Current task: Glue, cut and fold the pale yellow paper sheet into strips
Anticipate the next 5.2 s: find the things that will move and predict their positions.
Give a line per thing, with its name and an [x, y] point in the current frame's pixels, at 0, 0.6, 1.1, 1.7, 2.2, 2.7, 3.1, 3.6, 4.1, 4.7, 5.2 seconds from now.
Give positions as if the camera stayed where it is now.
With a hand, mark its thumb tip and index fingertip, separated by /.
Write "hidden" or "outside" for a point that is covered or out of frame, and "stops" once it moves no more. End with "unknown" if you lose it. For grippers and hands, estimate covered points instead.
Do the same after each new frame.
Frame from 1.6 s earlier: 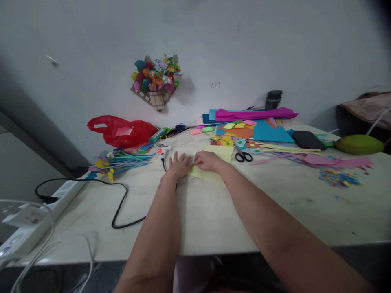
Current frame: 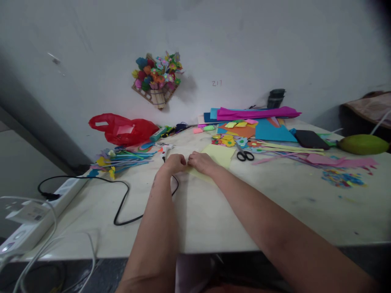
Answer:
pale yellow paper sheet: [214, 160] [214, 160] [214, 162] [216, 161] [214, 164] [212, 168] [212, 168] [213, 169] [210, 169] stops
left hand: [183, 168]/[185, 166] [186, 167]/[188, 167] [183, 175]/[190, 168] [188, 169]/[192, 165] [196, 169]/[195, 161] [198, 169]/[195, 161] unknown
right hand: [191, 163]/[190, 166] [190, 167]/[192, 167] [191, 162]/[193, 161] [197, 160]/[197, 160] [199, 157]/[199, 154] [204, 154]/[205, 153] [202, 151]/[206, 151] [197, 153]/[208, 146] [197, 154]/[208, 146] unknown

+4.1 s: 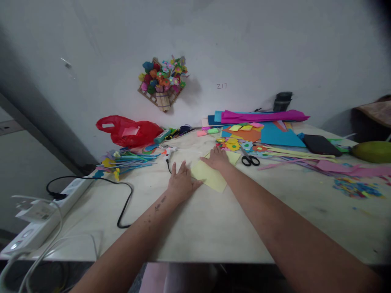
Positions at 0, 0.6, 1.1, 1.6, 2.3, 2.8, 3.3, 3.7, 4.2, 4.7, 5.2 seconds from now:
white corded hot glue gun: [169, 151] [169, 150] [168, 147] [209, 131] [228, 143] [228, 144] [227, 144] [225, 144] stops
left hand: [203, 181]/[193, 170] [172, 155]/[167, 153] [170, 153]/[165, 154] [206, 142]/[203, 145] [196, 160]/[198, 160] [192, 162]/[196, 161] stops

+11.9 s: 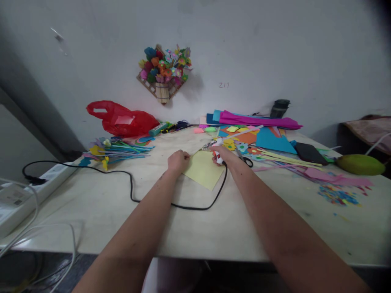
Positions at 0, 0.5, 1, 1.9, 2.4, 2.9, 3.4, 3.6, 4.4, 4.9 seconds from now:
left hand: [187, 158]/[190, 158] [188, 158]/[190, 158] [188, 158]/[190, 158] [187, 158]/[190, 158] [187, 158]/[189, 157] [181, 164]/[181, 163] stops

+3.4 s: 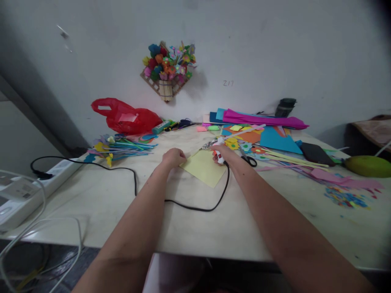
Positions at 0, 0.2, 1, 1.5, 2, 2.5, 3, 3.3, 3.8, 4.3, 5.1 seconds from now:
white corded hot glue gun: [219, 143] [219, 143] [217, 144] [216, 144] [216, 143] [214, 144] [212, 145] [213, 144] [211, 144] [214, 143] [211, 144]
right hand: [210, 147]/[213, 151] [209, 147]/[212, 151] [208, 148]/[212, 153] [207, 148]/[209, 152] [208, 145]/[210, 151] [206, 146]/[208, 153] [203, 149]/[206, 155] [205, 147]/[207, 153] [202, 148]/[206, 155] [205, 146]/[207, 152] [202, 148]/[205, 155]

